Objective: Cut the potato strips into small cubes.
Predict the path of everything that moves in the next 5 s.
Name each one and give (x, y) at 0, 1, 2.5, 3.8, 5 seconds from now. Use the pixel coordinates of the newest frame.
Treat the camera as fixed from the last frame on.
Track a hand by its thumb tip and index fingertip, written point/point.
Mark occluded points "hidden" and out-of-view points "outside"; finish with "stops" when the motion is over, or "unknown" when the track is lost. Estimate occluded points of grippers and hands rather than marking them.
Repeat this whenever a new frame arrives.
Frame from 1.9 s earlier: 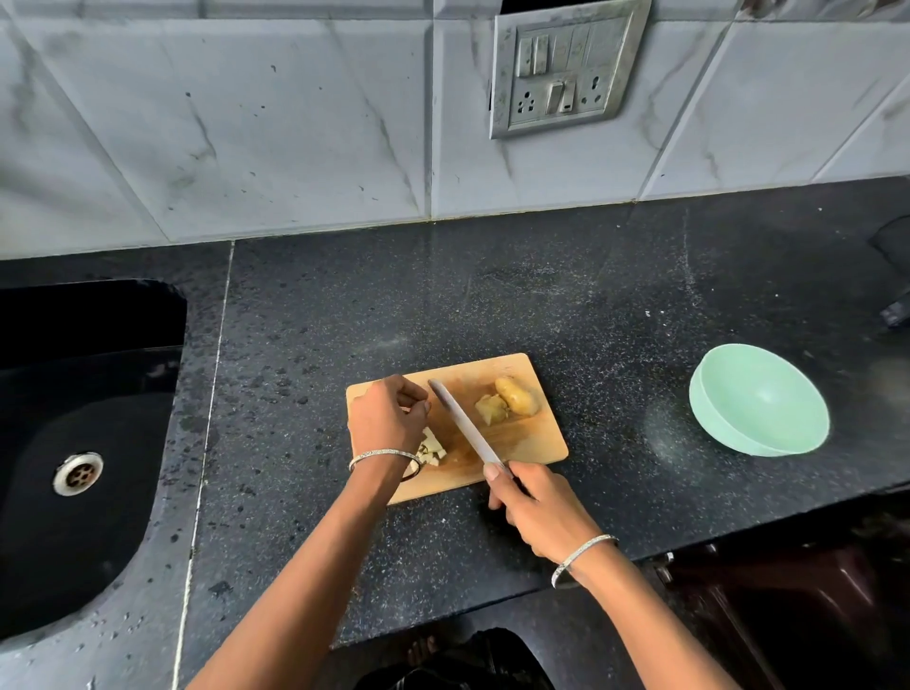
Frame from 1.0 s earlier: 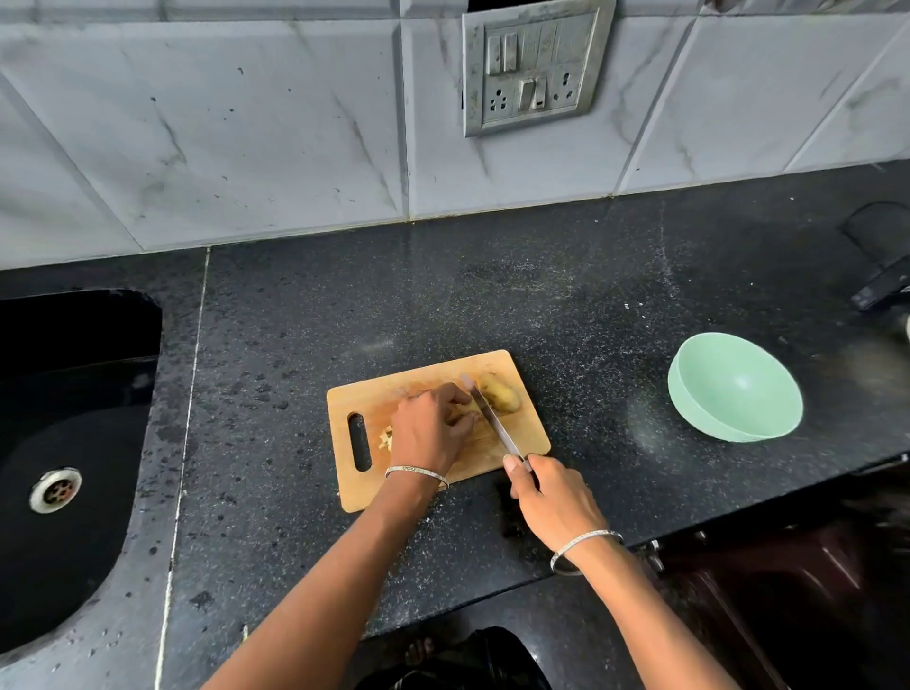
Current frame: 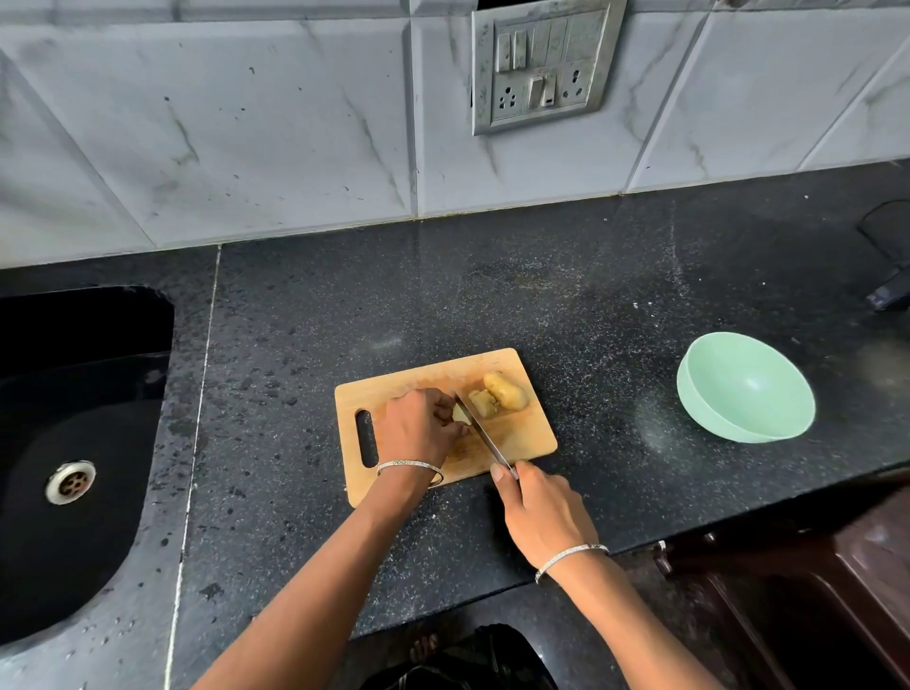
kitchen knife: (492, 447) (492, 442) (484, 448) (480, 450) (529, 439)
left hand: (470, 430)/(455, 411) (466, 431)/(454, 412) (458, 428)/(455, 416) (432, 425)/(439, 411) (439, 399)/(428, 409)
right hand: (498, 464)/(512, 492) (499, 459)/(512, 477) (494, 467)/(508, 482) (487, 467)/(495, 484) (541, 466)/(555, 497)

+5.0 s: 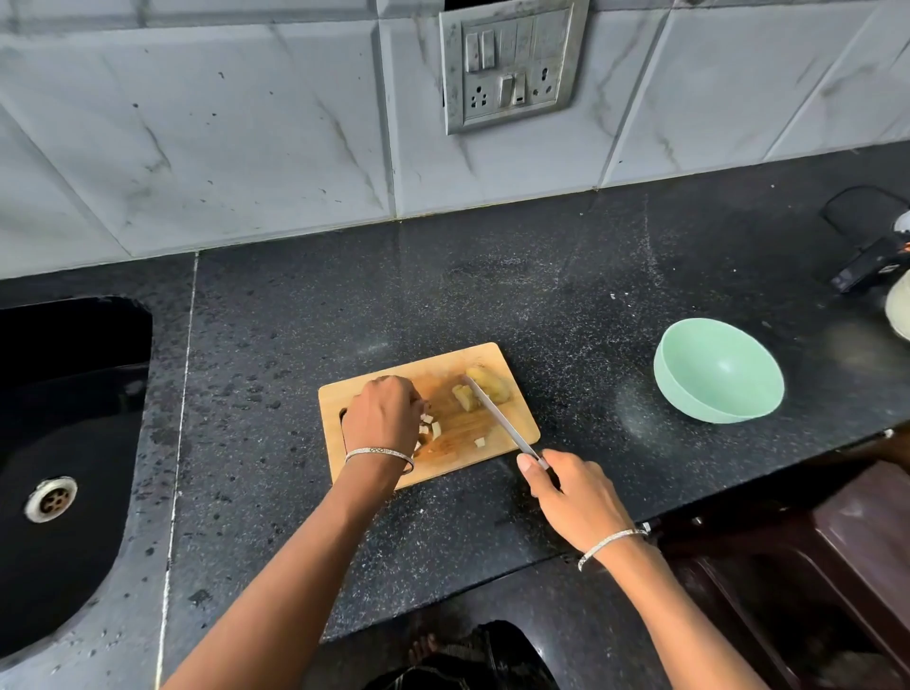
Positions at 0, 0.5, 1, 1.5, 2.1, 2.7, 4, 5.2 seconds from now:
kitchen knife: (512, 430) (518, 426) (506, 424) (502, 427) (500, 430) (493, 424) (490, 444) (467, 424)
left hand: (422, 396)/(412, 406) (477, 442)/(474, 436) (453, 404)/(439, 398) (469, 402)/(459, 387) (466, 404)/(455, 393) (458, 409)/(442, 384) (456, 407)/(444, 391) (448, 400)/(439, 393)
right hand: (523, 455)/(540, 485) (527, 449)/(538, 480) (516, 449)/(526, 480) (511, 449)/(523, 480) (510, 450)/(526, 485) (501, 447)/(517, 479) (509, 464)/(521, 487) (474, 439)/(485, 469)

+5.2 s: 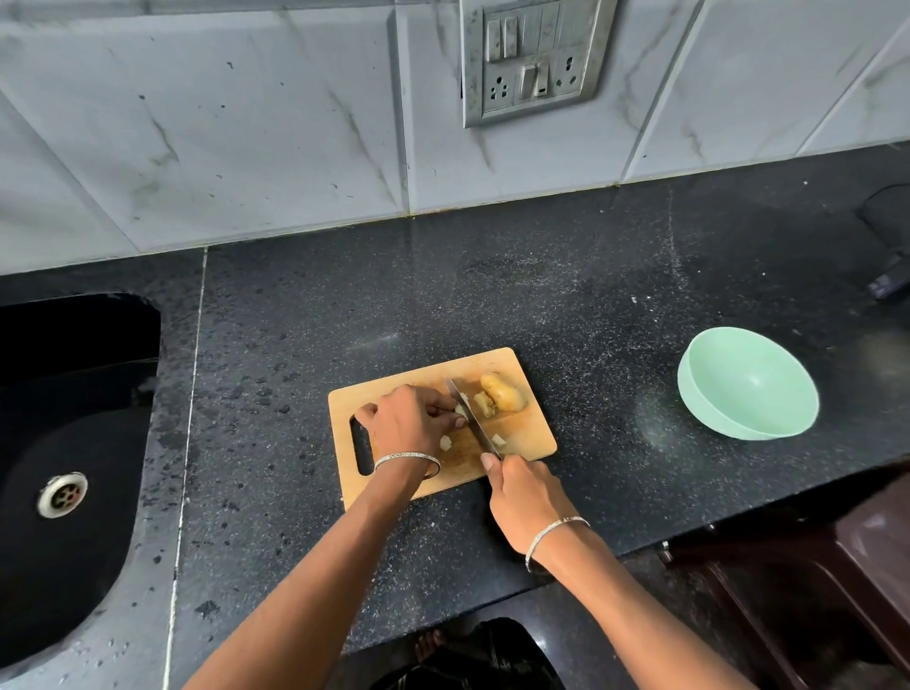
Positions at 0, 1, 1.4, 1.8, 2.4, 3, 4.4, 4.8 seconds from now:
kitchen knife: (481, 435) (489, 447) (487, 451) (518, 432) (511, 429) (474, 430) (526, 421) (517, 430)
left hand: (461, 409)/(452, 402) (436, 418)/(447, 394) (453, 423)/(458, 410) (453, 421)/(443, 401) (450, 427)/(444, 426) (471, 415)/(455, 396) (487, 406)/(487, 388) (483, 410)/(474, 395)
right hand: (488, 452)/(499, 481) (491, 457)/(506, 474) (490, 461)/(515, 488) (538, 454)/(555, 492) (528, 455)/(534, 489) (482, 450)/(484, 490) (532, 441)/(535, 482) (528, 447)/(532, 487)

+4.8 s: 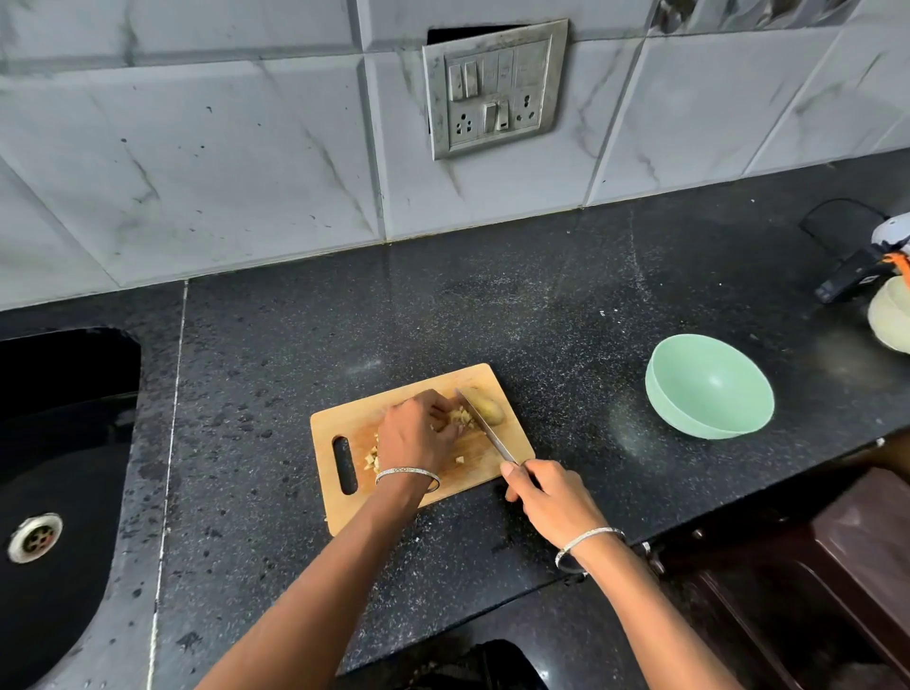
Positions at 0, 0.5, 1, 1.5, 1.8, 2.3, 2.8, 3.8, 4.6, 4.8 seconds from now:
kitchen knife: (496, 441) (494, 435) (489, 443) (487, 447) (480, 450) (478, 447) (473, 448) (472, 456) (462, 461) (482, 443)
left hand: (463, 423)/(454, 409) (462, 426)/(460, 407) (465, 431)/(448, 411) (451, 434)/(442, 410) (451, 435)/(443, 412) (458, 431)/(443, 413) (451, 424)/(443, 417) (445, 425)/(436, 416) (419, 421)/(421, 423) (419, 414)/(420, 413)
right hand: (507, 457)/(513, 497) (504, 453)/(506, 488) (498, 461)/(509, 496) (493, 465)/(506, 500) (487, 467)/(499, 503) (487, 465)/(503, 502) (480, 467)/(494, 484) (479, 475)/(493, 496) (475, 484)/(487, 495) (491, 466)/(503, 481)

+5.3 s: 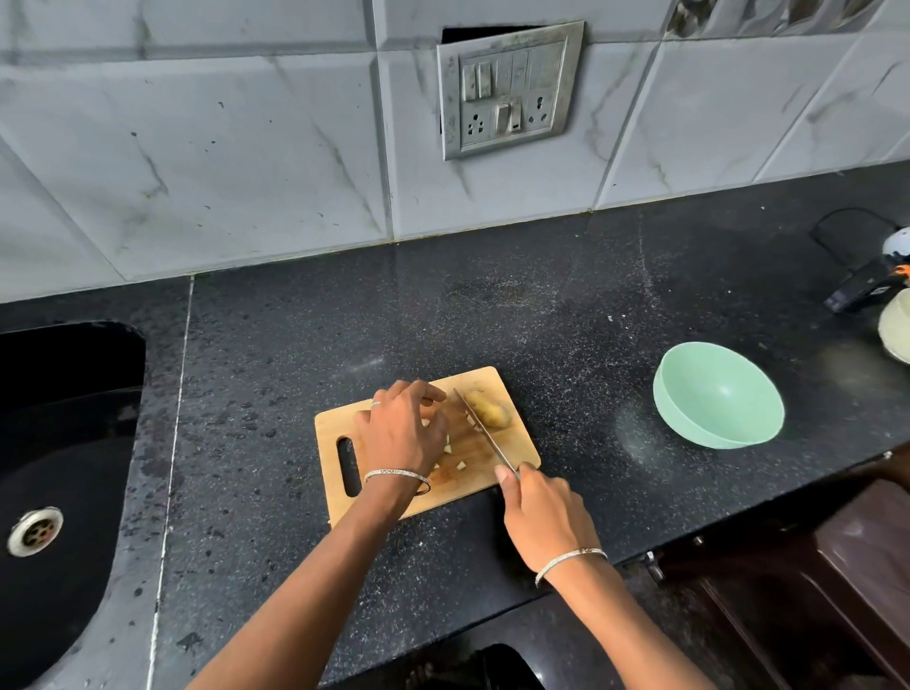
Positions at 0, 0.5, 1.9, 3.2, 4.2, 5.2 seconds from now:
kitchen knife: (492, 442) (505, 436) (494, 448) (438, 454) (446, 457) (532, 427)
left hand: (441, 408)/(441, 396) (470, 413)/(462, 412) (440, 408)/(429, 413) (405, 427)/(405, 429) (370, 429)/(387, 410) (496, 433)/(471, 398)
right hand: (504, 464)/(517, 489) (514, 459)/(523, 491) (503, 468)/(516, 482) (448, 471)/(459, 513) (449, 477)/(467, 497) (547, 438)/(535, 483)

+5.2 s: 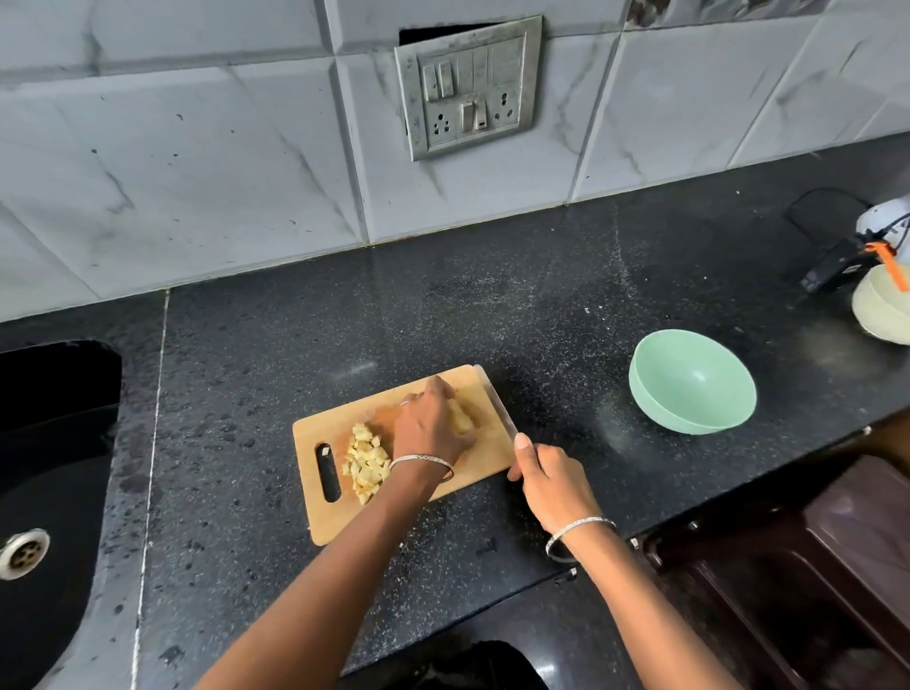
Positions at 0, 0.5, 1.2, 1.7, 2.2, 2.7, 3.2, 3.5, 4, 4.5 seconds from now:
kitchen knife: (508, 423) (472, 445) (466, 440) (472, 452) (464, 444) (479, 472) (480, 451) (474, 453) (463, 442) (465, 453)
large potato piece: (458, 414) (444, 434) (446, 435) (447, 437) (448, 436) (448, 438) (447, 432) (446, 436) stops
left hand: (474, 431)/(448, 397) (455, 457)/(448, 404) (457, 454)/(445, 416) (457, 452)/(445, 416) (447, 450)/(467, 416) (448, 452)/(465, 429) (454, 455)/(435, 409) (452, 454)/(442, 419) stops
right hand: (522, 433)/(512, 478) (486, 458)/(486, 492) (475, 449)/(484, 482) (488, 464)/(500, 500) (472, 450)/(483, 472) (489, 490)/(501, 513) (495, 464)/(504, 494) (487, 464)/(496, 494) (474, 455)/(484, 482) (474, 465)/(487, 488)

